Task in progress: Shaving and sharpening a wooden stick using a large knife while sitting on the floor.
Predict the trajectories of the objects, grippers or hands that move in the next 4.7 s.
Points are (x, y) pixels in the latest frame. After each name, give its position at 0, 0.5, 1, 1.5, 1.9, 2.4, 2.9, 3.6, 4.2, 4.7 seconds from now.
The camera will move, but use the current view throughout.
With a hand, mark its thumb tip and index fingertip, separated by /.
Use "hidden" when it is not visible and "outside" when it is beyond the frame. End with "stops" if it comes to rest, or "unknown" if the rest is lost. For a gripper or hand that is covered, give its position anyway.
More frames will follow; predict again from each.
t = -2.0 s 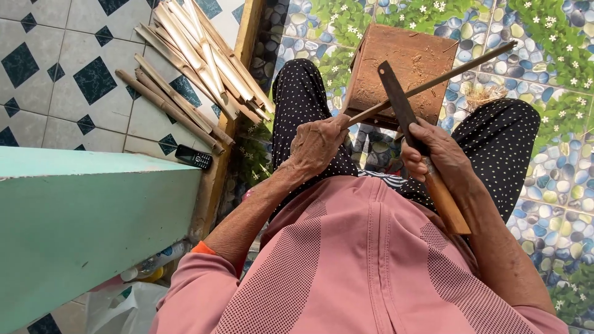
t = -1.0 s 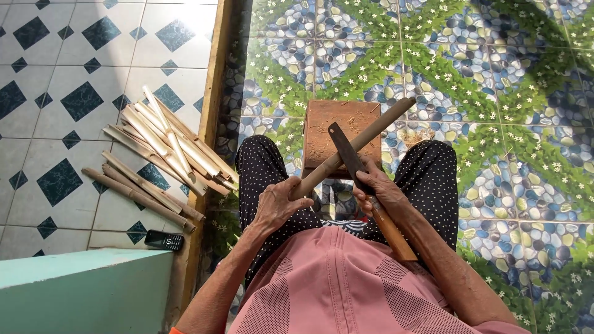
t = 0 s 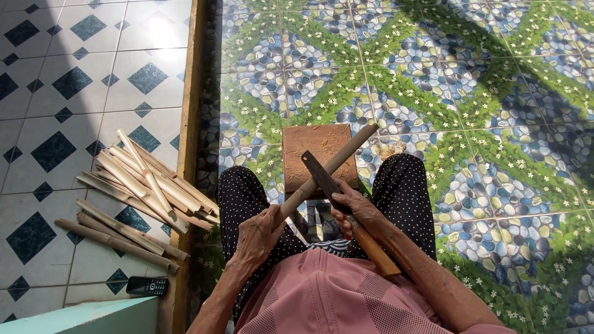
large knife with wooden handle: (347, 213) (349, 214) (349, 213) (349, 211) (346, 211) (331, 232) (322, 239) (337, 219) (361, 186) (322, 246)
split bamboo stick: (321, 176) (322, 177) (323, 177) (328, 175) (328, 171) (328, 158) (328, 153) (325, 162) (325, 147) (236, 169)
left hand: (283, 226)/(278, 215) (282, 226)/(280, 214) (278, 227)/(283, 210) (282, 228)/(286, 208) (288, 220)/(296, 216) (286, 209)/(296, 196) (281, 212)/(290, 206) (278, 213)/(288, 201) (285, 213)/(286, 205) (276, 206)/(270, 183)
right hand: (333, 195)/(326, 179) (333, 195)/(326, 180) (335, 192)/(326, 180) (335, 192)/(333, 177) (333, 192)/(332, 173) (313, 215)/(305, 193) (305, 225)/(294, 202) (324, 204)/(317, 206) (359, 171)/(345, 152) (309, 236)/(289, 225)

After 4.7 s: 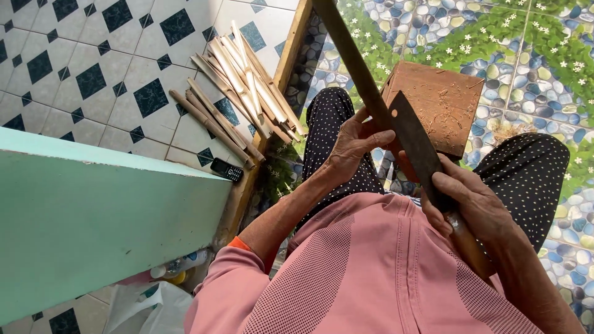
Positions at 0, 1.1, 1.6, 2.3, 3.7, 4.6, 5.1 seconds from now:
large knife with wooden handle: (439, 190) outside (443, 197) (481, 169) (497, 157) (456, 183) (466, 171)
split bamboo stick: (364, 82) (504, 119) (466, 98) (482, 104) (480, 114) (473, 113) (457, 115)
left hand: (391, 135)/(391, 109) (388, 175)/(428, 157) (395, 159)/(399, 158) (389, 165)/(405, 148) (392, 174)/(392, 145) (392, 158)/(400, 157) (380, 171)/(391, 157)
right hand: (431, 174)/(405, 157) outside (432, 175)/(423, 144) (474, 147)/(461, 119) (492, 136)/(493, 108) (444, 164)/(429, 144) (461, 151)/(460, 120)

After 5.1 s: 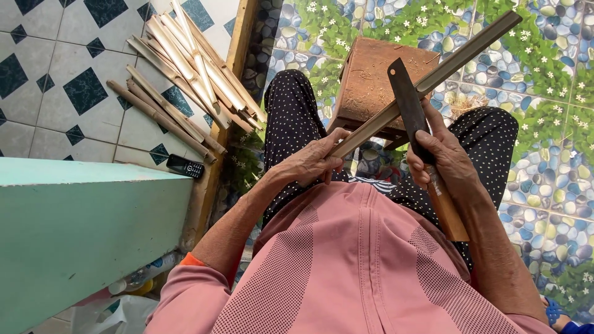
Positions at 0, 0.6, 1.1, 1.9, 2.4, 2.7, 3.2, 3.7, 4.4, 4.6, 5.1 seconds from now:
large knife with wooden handle: (424, 153) (386, 172) (390, 167) (405, 162) (406, 163) (413, 158) (423, 150) (523, 113) (440, 153) (458, 139) (474, 126)
split bamboo stick: (414, 95) (411, 94) (404, 95) (410, 95) (410, 98) (409, 101) (405, 101) (452, 106) (345, 11) (367, 53) (419, 115)
left hand: (342, 158)/(351, 143) (348, 145)/(343, 146) (346, 146)/(336, 151) (344, 145)/(336, 154) (343, 148)/(349, 151) (338, 148)/(344, 151) (337, 147)/(337, 152) (344, 157)/(348, 160) (394, 16)/(401, 1) (409, 80)/(411, 47) (372, 158)/(385, 154)
right hand: (419, 134)/(417, 100) (373, 156)/(362, 155) (377, 148)/(366, 142) (393, 141)/(382, 132) (392, 144)/(382, 139) (402, 139)/(389, 122) (414, 130)/(405, 126) (530, 90)/(526, 57) (436, 138)/(416, 122) (457, 121)/(449, 94) (473, 101)/(463, 69)

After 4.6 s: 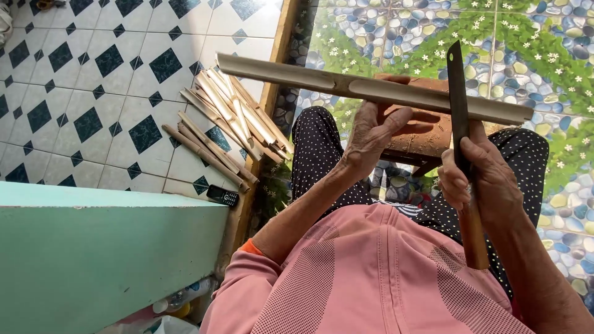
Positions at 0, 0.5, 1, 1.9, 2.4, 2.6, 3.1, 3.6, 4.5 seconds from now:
large knife with wooden handle: (463, 158) (480, 146) (461, 172) (419, 199) (418, 187) (491, 144) (427, 208) (486, 167) (520, 127)
split bamboo stick: (373, 90) (426, 139) (426, 121) (401, 129) (399, 126) (381, 142) (374, 114) (361, 119) (383, 141)
left hand: (410, 109)/(411, 83) (385, 178)/(398, 175) (375, 165)/(380, 170) (364, 166)/(371, 167) (355, 168)/(362, 164) (346, 175)/(353, 170) (339, 158)/(345, 151) (332, 162)/(333, 153) (344, 187)/(351, 163)
right hand: (460, 142)/(450, 119) (474, 124)/(463, 97) (449, 151)/(431, 123) (399, 175)/(384, 146) (405, 166)/(394, 135) (483, 123)/(479, 86) (410, 190)/(395, 159) (481, 152)/(478, 108) (515, 105)/(505, 79)

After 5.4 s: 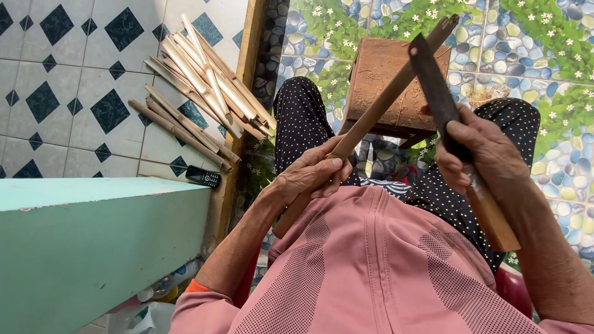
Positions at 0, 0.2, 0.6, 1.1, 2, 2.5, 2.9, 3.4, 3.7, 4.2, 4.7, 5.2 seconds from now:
large knife with wooden handle: (459, 148) (409, 182) (514, 107) (410, 175) (408, 178) (482, 123) (434, 153) (424, 171) (423, 168) (456, 149) (402, 182) (483, 137)
split bamboo stick: (367, 123) (375, 128) (378, 138) (382, 120) (378, 120) (367, 131) (423, 105) (425, 98) (424, 100) (413, 109) (391, 120) (374, 129)
left hand: (342, 163)/(359, 139) (345, 165)/(362, 141) (345, 172)/(358, 161) (348, 147)/(361, 139) (340, 151)/(355, 130) (327, 165)/(346, 141) (361, 159)/(368, 144) (346, 158)/(336, 152) (346, 157)/(338, 152) (340, 158)/(331, 155) (348, 161)/(348, 133) (331, 163)/(337, 138)
right hand: (448, 125)/(426, 111) (393, 163)/(378, 155) (508, 82)/(497, 78) (393, 158)/(376, 128) (394, 162)/(377, 129) (477, 109)/(471, 62) (424, 139)/(413, 107) (413, 153)/(406, 115) (414, 150)/(405, 114) (447, 130)/(437, 103) (386, 163)/(376, 127) (478, 115)/(470, 87)

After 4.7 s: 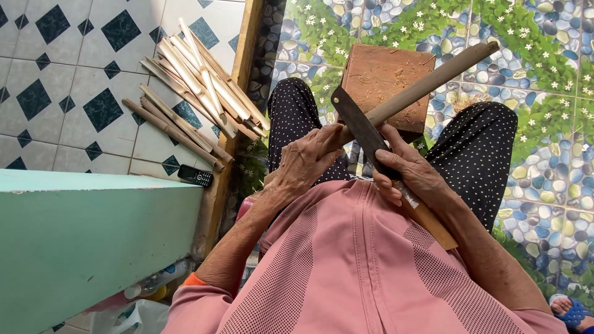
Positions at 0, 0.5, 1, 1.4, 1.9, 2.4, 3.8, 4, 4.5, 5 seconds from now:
large knife with wooden handle: (391, 170) (466, 128) (386, 174) (480, 123) (398, 171) (455, 129) (432, 138) (423, 142) (513, 126) (412, 153)
split bamboo stick: (381, 113) (365, 122) (368, 120) (359, 121) (272, 74) (360, 132) (366, 115) (365, 119) (351, 116) (350, 127)
left hand: (341, 153)/(340, 126) (324, 156)/(330, 131) (328, 144)/(326, 134) (321, 141)/(319, 136) (313, 88)/(306, 71) (321, 110)/(372, 108) (340, 137)/(343, 123) (341, 135)/(342, 127) (326, 139)/(324, 131) (337, 153)/(335, 128)
right hand: (375, 151)/(366, 118) (461, 108)/(453, 82) (371, 159)/(357, 147) (475, 99)/(463, 83) (388, 155)/(368, 139) (454, 116)/(452, 74) (423, 118)/(414, 99) (415, 124)/(401, 108) (519, 98)/(507, 76) (405, 134)/(390, 115)

